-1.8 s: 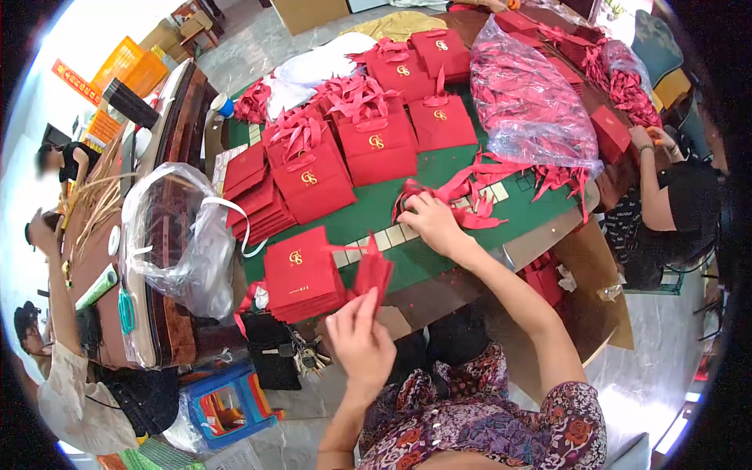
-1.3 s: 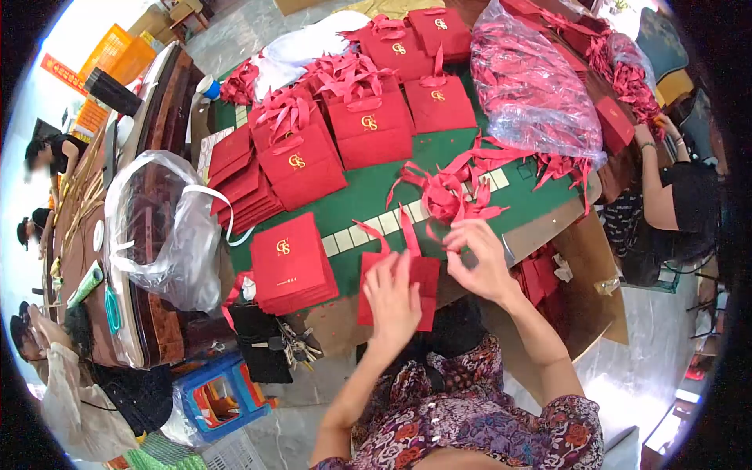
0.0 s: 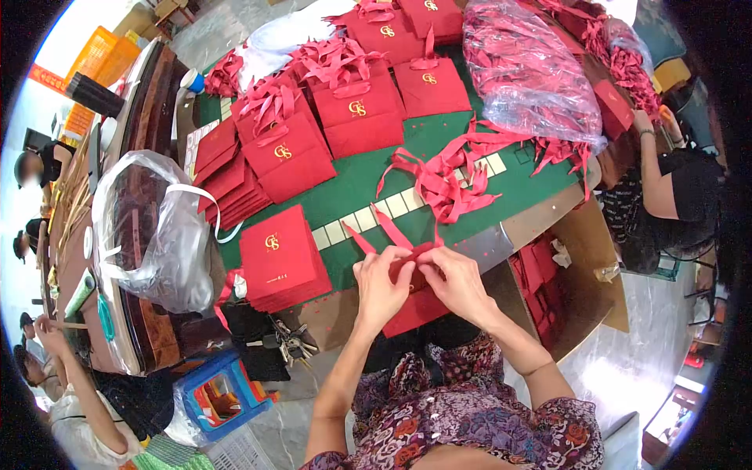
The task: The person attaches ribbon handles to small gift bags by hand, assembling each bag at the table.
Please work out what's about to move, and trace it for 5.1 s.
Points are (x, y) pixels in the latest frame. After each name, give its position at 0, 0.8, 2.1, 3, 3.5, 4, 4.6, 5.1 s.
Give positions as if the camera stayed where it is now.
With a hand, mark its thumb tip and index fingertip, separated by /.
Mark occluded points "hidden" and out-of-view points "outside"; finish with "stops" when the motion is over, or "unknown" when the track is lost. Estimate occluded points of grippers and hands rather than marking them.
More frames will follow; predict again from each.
red gift bag with gold logo: (411, 294) (413, 296) (411, 283) (393, 279) (392, 282) (418, 281) (429, 294) (429, 294)
red ribbon handle: (432, 239) (438, 271) (470, 223) (421, 273) (418, 248) (445, 253) (436, 287) (441, 292)
left hand: (412, 265)/(408, 254) (423, 277)/(424, 273) (395, 249)/(389, 243) (398, 297)/(400, 288) (364, 280)/(353, 260) (385, 277)/(383, 267) (417, 274)/(408, 270) (412, 269)/(405, 265)
right hand: (423, 267)/(424, 261) (431, 264)/(432, 258) (471, 229)/(465, 228) (432, 278)/(425, 260) (399, 276)/(398, 269) (399, 277)/(408, 273) (424, 256)/(424, 248) (410, 256)/(415, 252)

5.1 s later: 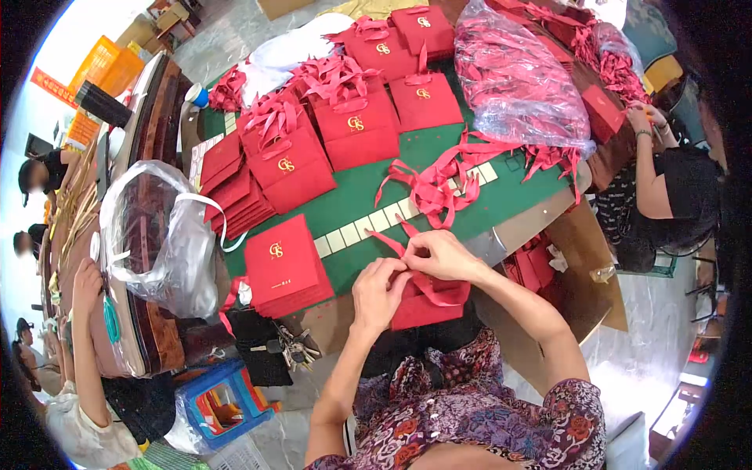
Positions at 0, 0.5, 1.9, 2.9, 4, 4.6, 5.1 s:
red gift bag with gold logo: (425, 296) (429, 289) (419, 291) (433, 96) (425, 104) stops
red gift bag with gold logo: (281, 258) (281, 258) (281, 258) (281, 258) (304, 265) (393, 293) (400, 300)
red ribbon handle: (437, 294) (431, 283) (421, 231) hidden hidden hidden hidden
red ribbon handle: hidden hidden hidden (437, 227) (421, 266) (432, 264) (428, 241)
left hand: (408, 273)/(402, 269) (401, 244)/(390, 241) (403, 287)/(387, 261) (425, 87)/(394, 69) (325, 236)/(302, 220) (405, 257)/(395, 247) (399, 274)/(392, 256)
right hand: (407, 260)/(412, 257) (419, 226)/(431, 223) (423, 183)/(423, 183) (449, 253)/(450, 245) (445, 257)/(451, 253) (446, 260)/(447, 252) (409, 277)/(414, 272)

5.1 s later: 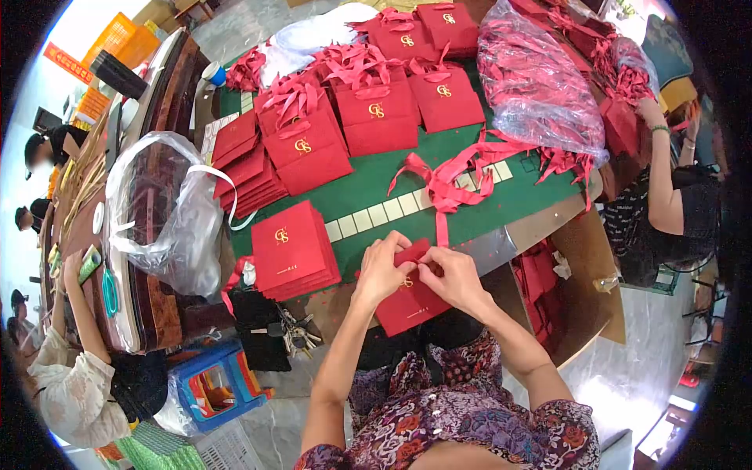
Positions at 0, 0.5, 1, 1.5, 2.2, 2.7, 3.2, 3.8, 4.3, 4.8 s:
red gift bag with gold logo: (409, 290) (413, 291) (413, 293) (411, 291) (394, 274) (388, 271) (388, 271) (395, 272) (417, 283) (430, 284)
red ribbon handle: (442, 233) (442, 230) (443, 227) (442, 275) (423, 265) (408, 247) (412, 252) (409, 235) (426, 240) (431, 243)
left hand: (410, 264)/(404, 245) (412, 261)/(415, 250) (420, 260)/(414, 248) (427, 271)/(426, 264) (394, 240)/(390, 231) (416, 286)/(408, 266) (387, 280)/(380, 260) (369, 262)/(361, 238) (383, 271)/(385, 254) (387, 272)/(395, 262)
right hand: (421, 268)/(426, 262) (423, 265)/(431, 262) (426, 266)/(430, 254) (428, 255)/(428, 253) (443, 297)/(452, 290) (412, 254)/(407, 250) (424, 273)/(420, 259) (404, 259)/(405, 254) (401, 269)/(407, 265) (397, 273)/(405, 270)

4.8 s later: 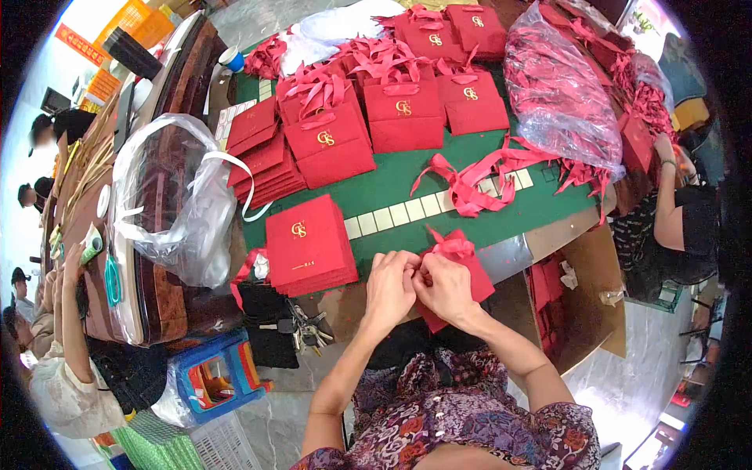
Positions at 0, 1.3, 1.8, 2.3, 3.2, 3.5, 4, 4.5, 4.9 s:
red gift bag with gold logo: (449, 288) (448, 289) (448, 290) (449, 289) (439, 296) (413, 302) (400, 282) (430, 287) (431, 294)
red ribbon handle: (452, 247) (465, 278) (463, 271) (465, 270) (461, 219) (429, 229) (402, 228) (416, 228) (412, 233)
left hand: (408, 273)/(416, 264) (429, 270)/(440, 261) (422, 244)/(417, 240) (438, 237)/(434, 238) (415, 312)/(408, 273) (390, 317)/(376, 290) (417, 311)/(428, 286) (432, 273)/(427, 241) (431, 275)/(426, 256)
right hand: (417, 276)/(425, 272) (437, 258)/(437, 258) (460, 215)/(467, 213) (457, 237)/(462, 234) (471, 191)/(468, 190) (443, 199)/(437, 191) (435, 204)/(439, 200) (467, 269)/(465, 262) (446, 270)/(449, 263)

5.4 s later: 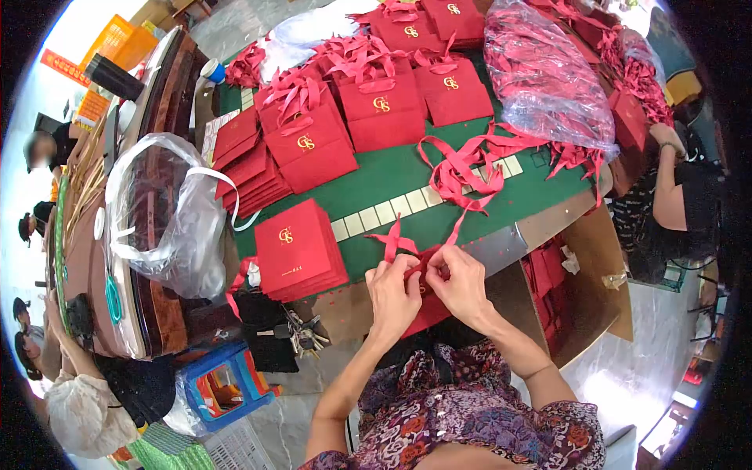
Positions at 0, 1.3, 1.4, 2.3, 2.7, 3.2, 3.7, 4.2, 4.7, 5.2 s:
red gift bag with gold logo: (423, 294) (420, 305) (419, 300) (417, 283) (403, 278) (403, 278) (426, 283) (434, 282) (431, 288) (431, 291)
red ribbon handle: (392, 240) (389, 258) (383, 252) (370, 230) (373, 237) (373, 237) (395, 235) (404, 235) (407, 235) (411, 232)
red ribbon handle: (454, 231) (435, 271) (426, 261) (470, 264) (441, 257) (441, 257) (461, 255) (464, 258) (432, 272) (459, 286)
left hand: (416, 273)/(415, 265) (423, 284)/(418, 283) (417, 275)/(409, 274) (409, 251)/(402, 243) (392, 294)/(400, 279) (393, 292)/(395, 283) (394, 276)/(387, 262) (399, 273)/(398, 268) (416, 269)/(400, 266) (414, 275)/(412, 273)
right hand: (432, 270)/(439, 266) (413, 251)/(416, 249) (420, 230)/(421, 228) (504, 250)/(493, 248) (419, 297)/(403, 277) (402, 295)/(399, 279) (411, 272)/(414, 266) (412, 276)/(417, 271) (426, 256)/(422, 249) (420, 269)/(419, 267)

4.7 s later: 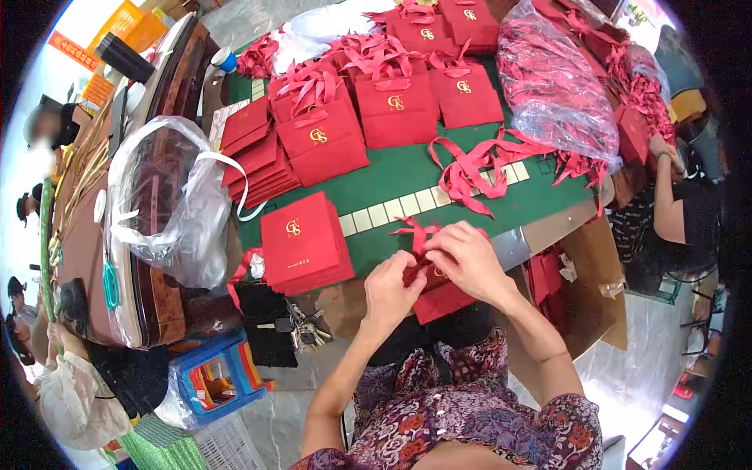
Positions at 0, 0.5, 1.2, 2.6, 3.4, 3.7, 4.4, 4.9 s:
red gift bag with gold logo: (439, 286) (439, 288) (439, 289) (443, 268) (474, 76) (471, 86) (475, 107) (475, 107)
red gift bag with gold logo: (297, 237) (297, 237) (297, 237) (297, 237) (297, 237) (297, 237) (301, 241) (326, 260)
red ribbon handle: (417, 233) (421, 230) (418, 226) (442, 211) hidden hidden hidden hidden
red ribbon handle: (441, 270) (466, 285) (445, 281) (445, 253) hidden hidden hidden hidden
red ribbon handle: hidden hidden hidden hidden (472, 200) (467, 202) (458, 241) (456, 232)
left hand: (423, 267)/(408, 263) (422, 273)/(421, 270) (413, 245)/(405, 233) (430, 281)/(410, 240) (451, 83)/(437, 53) (471, 92)/(441, 75) (314, 235)/(293, 204) (350, 244)/(322, 213)
right hand: (436, 254)/(432, 247) (428, 267)/(426, 265) (430, 247)/(437, 240) (454, 194)/(450, 192) (487, 219)/(490, 208) (487, 221)/(489, 216) (468, 277)/(462, 269) (449, 275)/(450, 269)

